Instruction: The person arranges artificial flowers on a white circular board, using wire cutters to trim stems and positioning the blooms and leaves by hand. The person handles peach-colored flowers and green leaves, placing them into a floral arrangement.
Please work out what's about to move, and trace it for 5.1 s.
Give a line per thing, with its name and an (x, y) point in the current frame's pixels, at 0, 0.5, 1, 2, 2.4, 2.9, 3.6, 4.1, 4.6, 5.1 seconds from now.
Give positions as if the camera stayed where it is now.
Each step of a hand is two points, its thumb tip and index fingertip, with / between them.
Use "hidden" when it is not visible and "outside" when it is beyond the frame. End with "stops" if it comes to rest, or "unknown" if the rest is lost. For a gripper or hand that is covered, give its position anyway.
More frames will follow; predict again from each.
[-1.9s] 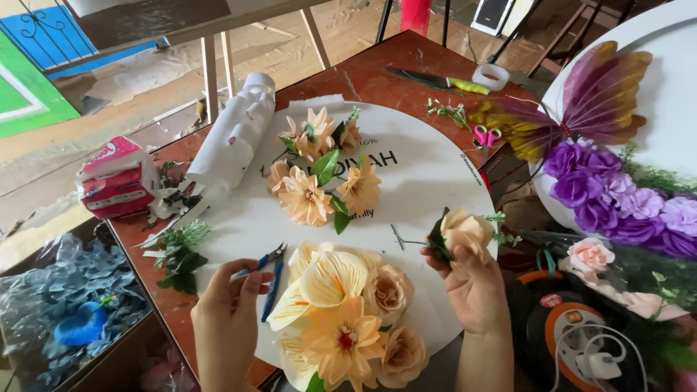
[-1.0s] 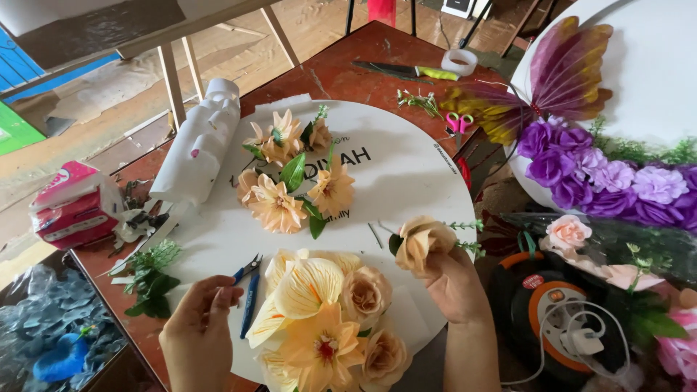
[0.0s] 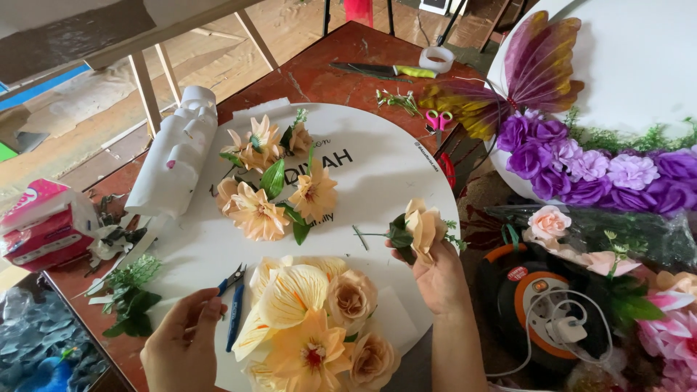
left hand: (212, 302)/(214, 294) (212, 304)/(225, 299) (226, 300)/(226, 295) (225, 288)/(223, 286) (230, 287)/(225, 287) (231, 304)/(241, 292) (247, 291)/(252, 284) (261, 283)/(262, 282) (257, 283)/(259, 283) (232, 270)/(235, 285)

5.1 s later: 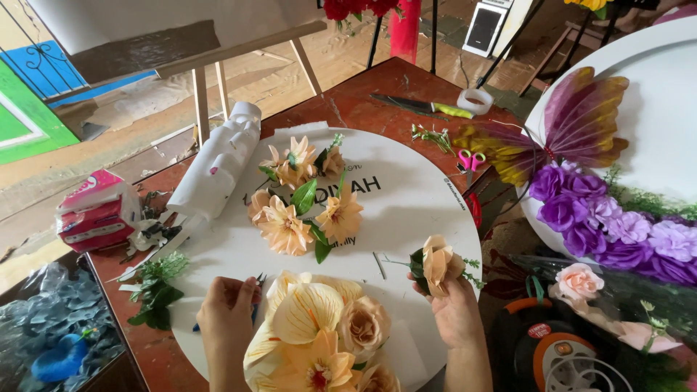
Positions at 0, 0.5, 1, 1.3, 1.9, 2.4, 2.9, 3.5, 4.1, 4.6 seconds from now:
peach rose with leaves and stem: (437, 266) (432, 266) (427, 268) (424, 272) (422, 269) (410, 271) (413, 271) (471, 265) (499, 273) (503, 273)
left hand: (250, 279)/(250, 295) (262, 292)/(263, 299) (251, 297)/(253, 282) (255, 299)/(262, 286) (259, 298)/(261, 285) (250, 304)/(260, 288) (256, 306)/(271, 290) (201, 303)/(210, 286) (204, 302)/(215, 290) (217, 295)/(230, 281)
right hand: (441, 270)/(424, 260) (437, 271)/(421, 261) (433, 273)/(417, 264) (431, 271)/(412, 265) (427, 274)/(411, 265) (411, 273)/(396, 267) (420, 272)/(398, 266) (470, 262)/(461, 266) (506, 268)/(492, 258) (507, 276)/(500, 266)

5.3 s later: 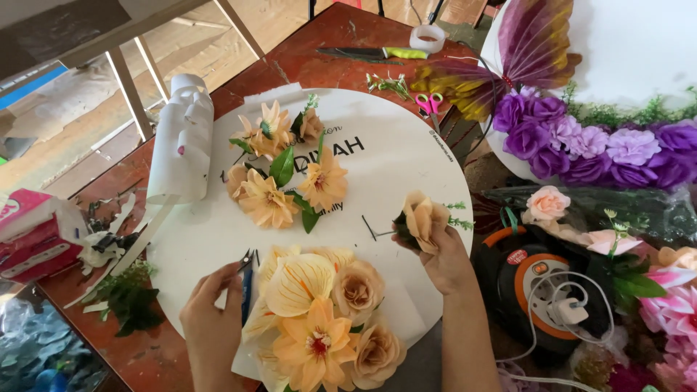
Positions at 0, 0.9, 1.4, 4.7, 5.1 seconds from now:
peach rose with leaves and stem: (420, 222) (426, 244) (434, 224) (439, 220) (464, 229)
blue-handled wire cutters: (245, 279) (245, 279) (245, 279) (314, 253) (369, 267)
left hand: (235, 279)/(237, 270) (376, 303)/(383, 296) (254, 298)/(234, 294) (359, 312)/(333, 256) (377, 311)/(346, 248)
right hand: (428, 217)/(407, 214) (433, 250)/(403, 253) (433, 236)/(411, 221) (451, 234)/(418, 213) (471, 247)/(436, 220)

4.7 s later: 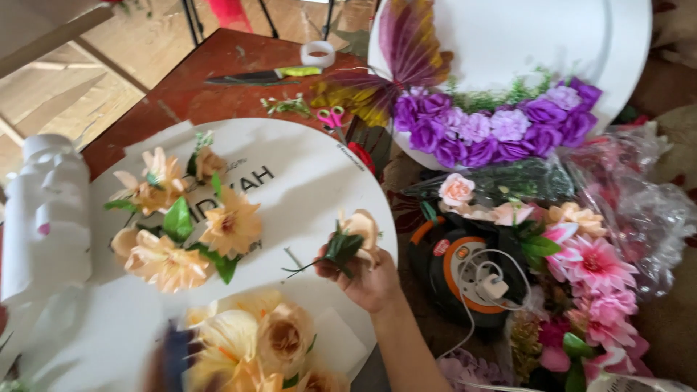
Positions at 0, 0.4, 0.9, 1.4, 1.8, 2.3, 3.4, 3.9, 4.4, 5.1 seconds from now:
peach rose with leaves and stem: (352, 240) (367, 250) (373, 286) (354, 309) (346, 321) (366, 302) (334, 274) (327, 267) (340, 259) (333, 264)
blue-handled wire cutters: (178, 346) (270, 323) (256, 355) (253, 355) (260, 355) (267, 357) (255, 352) (247, 343) (171, 357) (141, 356)
left hand: (265, 382)/(222, 327) (297, 363)/(251, 303) outside/(240, 334) outside/(233, 337) outside/(242, 335) outside/(257, 332) outside/(253, 334) outside/(248, 324) (191, 383)/(178, 328) (170, 374)/(118, 357)
right hand: (366, 251)/(330, 237) (375, 268)/(340, 246) (390, 282)/(340, 285) (357, 297)/(325, 303) (351, 302)/(319, 316) (377, 296)/(335, 301) (342, 272)/(309, 276) (324, 287)/(304, 270) (348, 269)/(315, 260) (346, 278)/(309, 261)

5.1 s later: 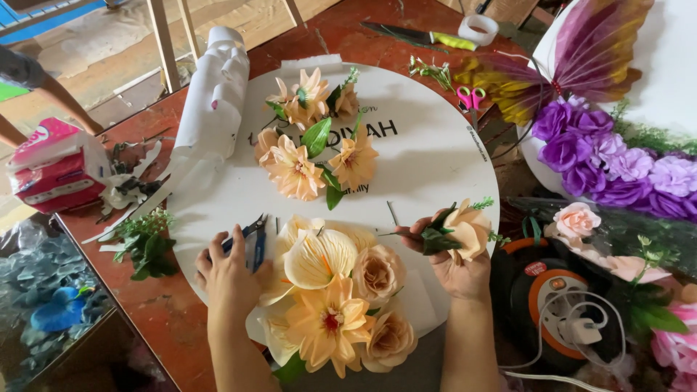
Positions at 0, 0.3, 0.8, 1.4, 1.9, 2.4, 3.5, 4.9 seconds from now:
peach rose with leaves and stem: (460, 231) (466, 231) (471, 230) (473, 229) (463, 230) (447, 250) (405, 219) (413, 219)
left hand: (268, 260)/(236, 229) (284, 230)/(288, 215) (312, 237)/(322, 231) (319, 240)/(311, 223) (251, 226)/(250, 217) (221, 242)/(215, 230) (234, 242)/(233, 238) (242, 244)/(240, 242)
right hand: (471, 248)/(435, 219) (482, 241)/(442, 219) (486, 241)/(446, 218) (485, 236)/(448, 218) (475, 237)/(439, 225) (448, 257)/(437, 249) (405, 239)/(399, 224) (409, 233)/(413, 214)

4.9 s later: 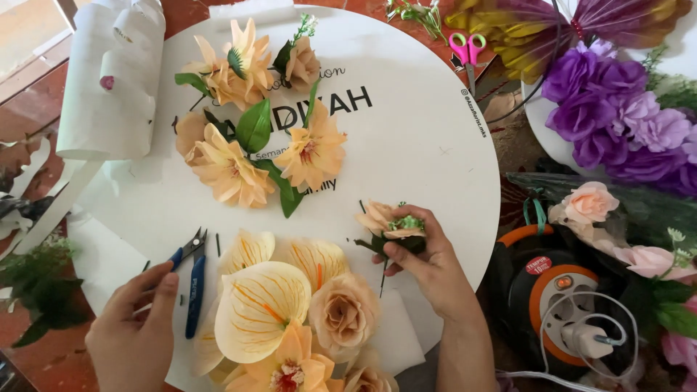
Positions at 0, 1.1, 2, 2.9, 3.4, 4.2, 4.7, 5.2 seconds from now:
peach rose with leaves and stem: (392, 225) (383, 222) (389, 226) (374, 254) (375, 254) (374, 257) stops
left hand: (167, 275)/(168, 269) (178, 277)/(175, 274) (196, 289)/(183, 273) (198, 292)/(192, 271) (199, 289)/(186, 273) (197, 290)/(181, 275) (181, 286)/(174, 275) (226, 172)/(242, 128)
right hand: (387, 245)/(392, 218) (374, 258)/(390, 233) (388, 249)/(392, 223) (368, 285)/(364, 263) (380, 292)/(377, 245) (371, 280)/(367, 236) (395, 239)/(395, 221) (436, 213)/(436, 205)

